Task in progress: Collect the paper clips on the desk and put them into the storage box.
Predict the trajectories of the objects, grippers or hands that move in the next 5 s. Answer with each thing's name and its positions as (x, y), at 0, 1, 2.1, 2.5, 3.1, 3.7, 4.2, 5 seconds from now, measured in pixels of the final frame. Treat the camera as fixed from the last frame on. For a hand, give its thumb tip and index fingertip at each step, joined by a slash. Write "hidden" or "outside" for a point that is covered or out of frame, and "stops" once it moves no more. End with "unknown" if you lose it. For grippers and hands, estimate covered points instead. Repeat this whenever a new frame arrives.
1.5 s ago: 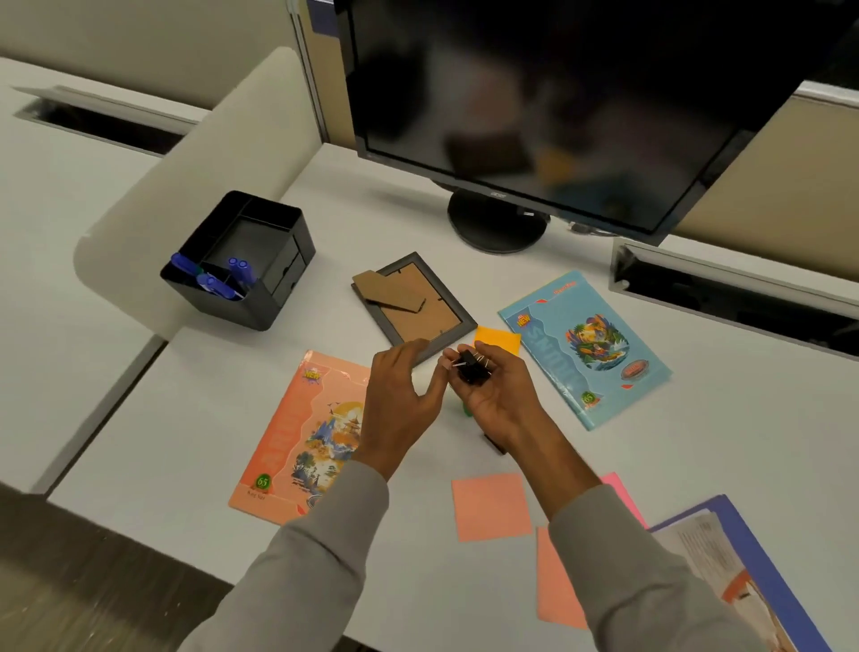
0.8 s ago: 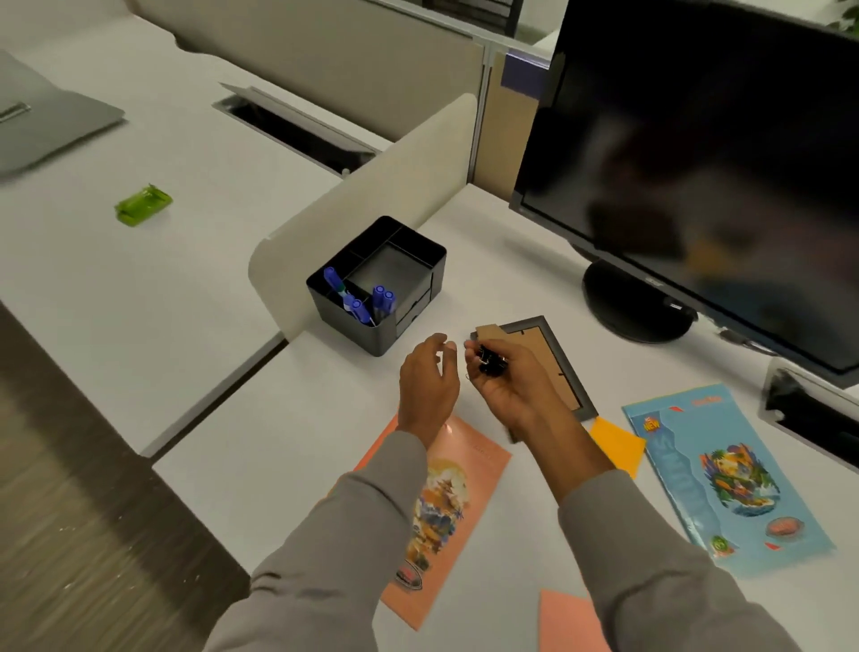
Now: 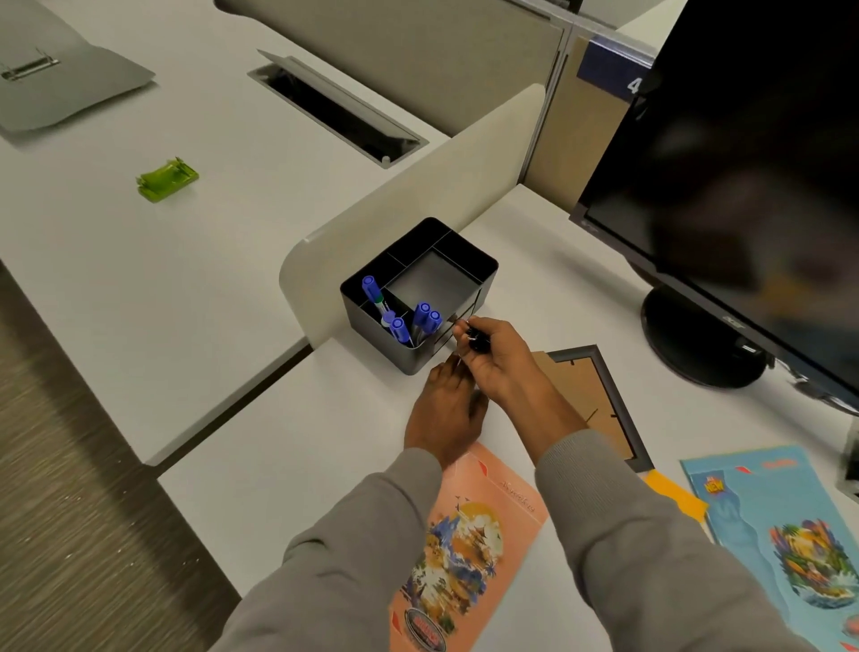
bunch of black binder clips: (479, 340) (501, 360) (484, 306) (474, 322) (467, 329) (459, 337) stops
left hand: (485, 389)/(479, 364) (489, 391)/(479, 358) (489, 389)/(474, 360) (489, 390)/(474, 362) (489, 390)/(474, 361) (490, 392)/(475, 361) (494, 396)/(483, 371) (562, 482)/(532, 434)
right hand: (465, 324)/(462, 322) (491, 339)/(485, 338) (469, 326)/(473, 305) (467, 321)/(469, 314) (480, 309)/(475, 303) (505, 312)/(499, 303) (584, 394)/(575, 386) (686, 619)/(698, 620)

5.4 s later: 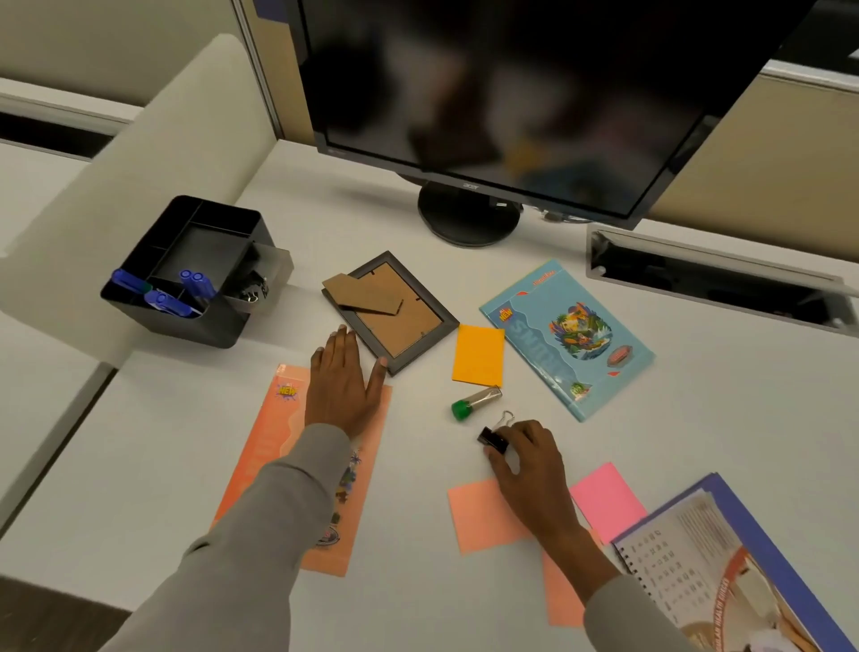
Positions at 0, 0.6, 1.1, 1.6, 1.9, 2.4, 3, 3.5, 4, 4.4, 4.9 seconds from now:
black binder clip: (494, 437) (419, 336) (278, 274) (254, 279) (246, 275) (253, 274) (250, 278) hidden hidden hidden hidden
left hand: (379, 359)/(348, 334) (334, 348)/(313, 323) (335, 344)/(314, 322) (337, 347)/(314, 324) (338, 345)/(315, 323) (341, 346)/(313, 321) (342, 346)/(317, 322) (341, 352)/(318, 329) (336, 357)/(321, 331) (340, 350)/(317, 325) (342, 352)/(324, 334)
right hand: (490, 449)/(494, 437) (414, 348)/(419, 330) (274, 283)/(278, 269) (245, 274)/(254, 272) (253, 273)/(256, 257) (259, 268)/(265, 269) (292, 269)/(298, 265) (262, 284)/(268, 277) (253, 291)/(251, 275) (269, 287)/(273, 277) (386, 298)/(385, 293)

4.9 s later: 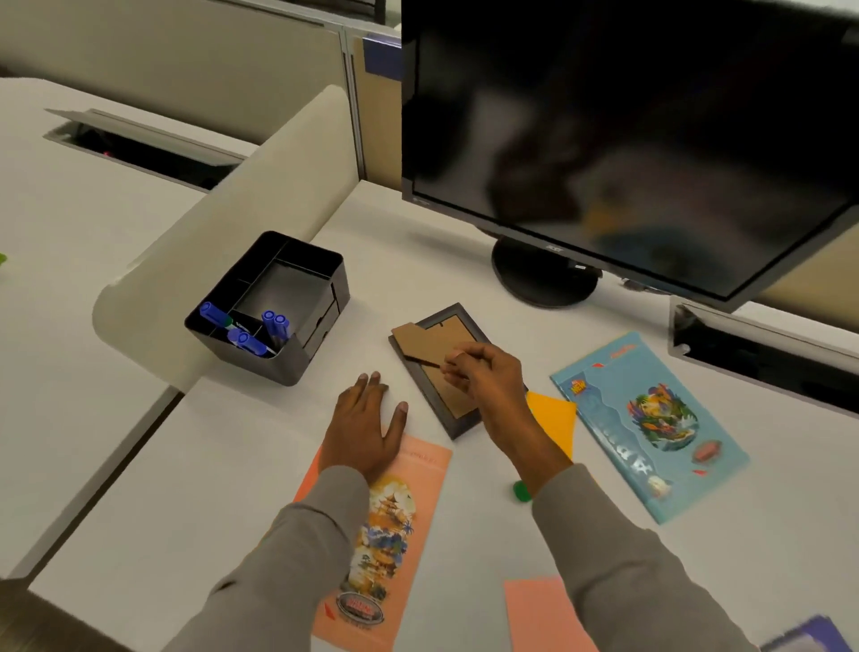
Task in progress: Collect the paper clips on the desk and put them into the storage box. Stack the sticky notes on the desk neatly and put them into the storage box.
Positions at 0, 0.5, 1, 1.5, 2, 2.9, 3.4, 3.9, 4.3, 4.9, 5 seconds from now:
yellow-orange sticky note pad: (552, 422) (552, 422) (550, 426) (556, 426) (577, 416) (641, 563) (649, 588) (632, 599) (631, 587) (604, 586) (603, 589)
salmon sticky note pad: (544, 616) (544, 616) (544, 616) (544, 616) (544, 616) (552, 599) (536, 614) (561, 548) (597, 508) (584, 515) (585, 516)
bright pink sticky note pad: hidden outside outside outside outside outside outside outside outside (706, 634) (706, 636)
left hand: (401, 404)/(383, 380) (421, 378)/(408, 390) (544, 420)/(521, 400) (541, 418)/(518, 398) (562, 405)/(560, 390) (572, 647)/(560, 559) (551, 604)/(559, 584) (579, 552)/(580, 537) (610, 560)/(590, 534) (592, 568)/(576, 519) (592, 569)/(575, 519)
right hand: (456, 355)/(454, 350) (578, 436)/(572, 435) (576, 440)/(576, 442) (571, 439)/(571, 447) (599, 434)/(597, 436) (671, 558)/(670, 544) (682, 582)/(676, 565) (664, 584)/(656, 572) (656, 562)/(654, 550) (677, 625)/(709, 591) (676, 631)/(710, 598)

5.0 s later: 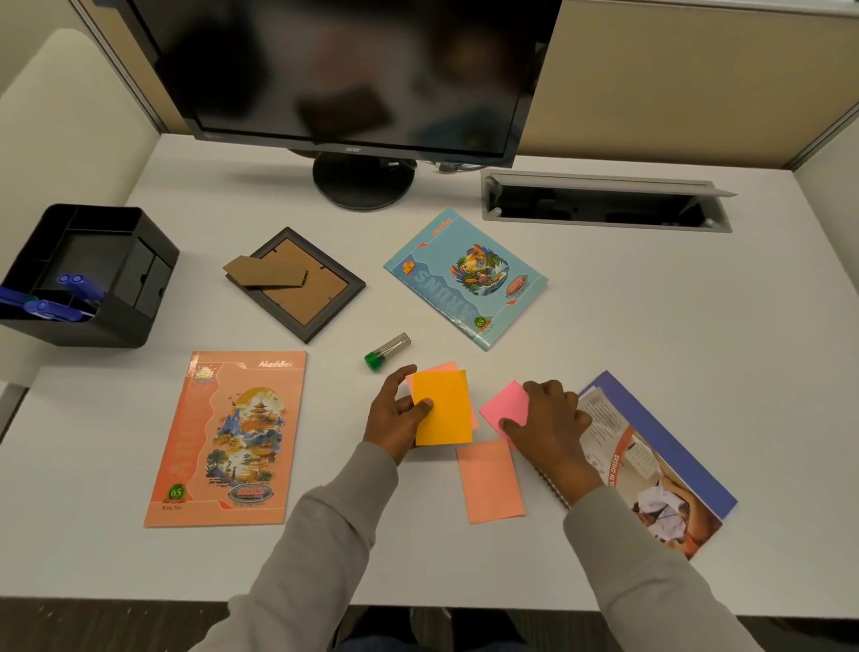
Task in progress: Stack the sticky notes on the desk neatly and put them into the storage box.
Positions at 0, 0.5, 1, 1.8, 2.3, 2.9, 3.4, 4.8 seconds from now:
yellow-orange sticky note pad: (442, 407) (441, 404) (441, 408) (439, 422) (438, 425) (425, 428) hidden (445, 348)
bright pink sticky note pad: (506, 406) (511, 391) (471, 383) (433, 384) (432, 388) (432, 387) (418, 387) hidden
salmon sticky note pad: (491, 481) (491, 481) (491, 481) (491, 481) (484, 480) (474, 421) (450, 408) (445, 365)
left hand: (429, 396)/(414, 367) (425, 391)/(413, 361) (430, 382)/(420, 359) (418, 390)/(414, 369) (417, 393)/(414, 374) (417, 393)/(418, 375) (432, 397)/(427, 379) (421, 371)/(410, 342)
right hand: (504, 418)/(527, 388) (520, 378)/(519, 372) (487, 369)/(489, 362) (472, 442)/(478, 408) (485, 504)/(479, 429) (482, 398)/(476, 385) (450, 378)/(463, 353) (464, 368)/(462, 349)

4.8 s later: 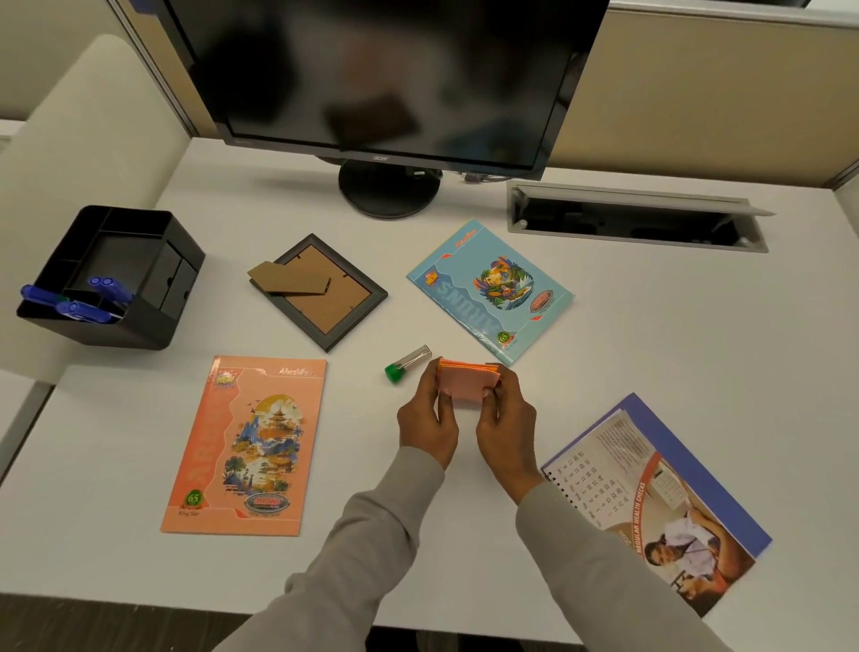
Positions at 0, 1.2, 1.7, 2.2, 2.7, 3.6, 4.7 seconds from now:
yellow-orange sticky note pad: (468, 364) (462, 350) (365, 261) (281, 264) (168, 187) (110, 206) hidden
salmon sticky note pad: (467, 382) (458, 365) (363, 284) (279, 284) (169, 209) (113, 218) (145, 220)
left hand: (444, 387)/(433, 357) (427, 370)/(426, 352) (329, 299)/(323, 278) (237, 305)/(236, 290) (235, 315)/(230, 294) (264, 319)/(244, 299) (250, 311)/(242, 299)
right hand: (487, 387)/(485, 366) (477, 371)/(474, 354) (393, 290)/(389, 275) (308, 289)/(303, 270) (200, 218)/(200, 202) (152, 222)/(149, 213) (268, 239)/(266, 231)

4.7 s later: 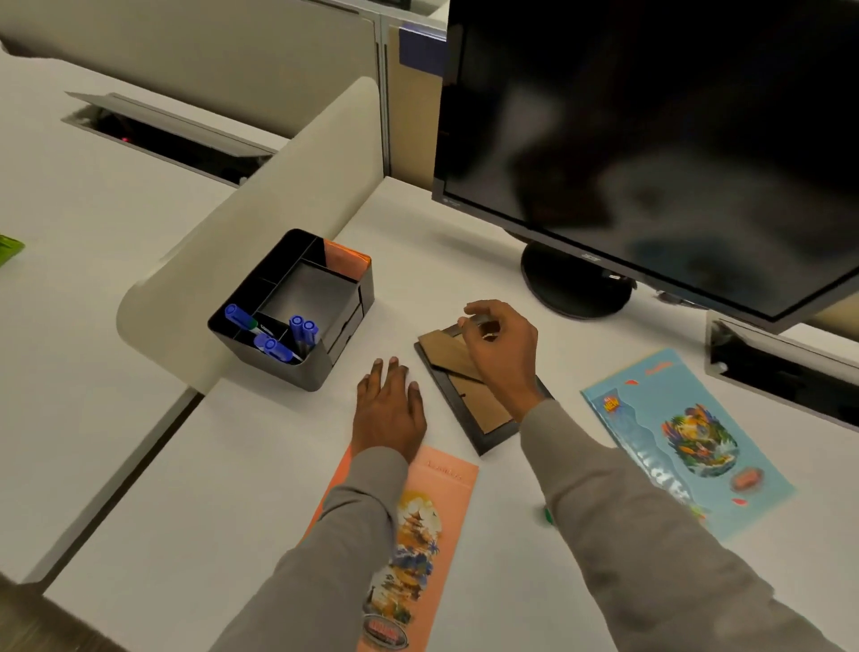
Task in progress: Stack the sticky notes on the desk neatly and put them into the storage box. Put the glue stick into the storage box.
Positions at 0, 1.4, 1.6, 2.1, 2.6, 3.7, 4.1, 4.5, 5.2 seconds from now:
clear glue stick with green cap: (549, 514) (549, 514) (562, 498) (585, 492) (557, 452) (362, 299) (327, 284) (314, 296) (315, 295)
left hand: (412, 383)/(403, 363) (540, 519)/(535, 488) (552, 525)/(539, 494) (572, 512)/(563, 494) (541, 471)/(528, 458) (413, 407)/(395, 377) (420, 421)/(402, 386) (420, 396)/(410, 396) (431, 411)/(407, 381)
right hand: (464, 319)/(465, 310) (605, 534)/(608, 493) (596, 535)/(602, 493) (580, 529)/(620, 477) (537, 481)/(578, 429) (337, 321)/(375, 270) (306, 309)/(333, 250) (294, 313)/(324, 263) (300, 313)/(331, 268)

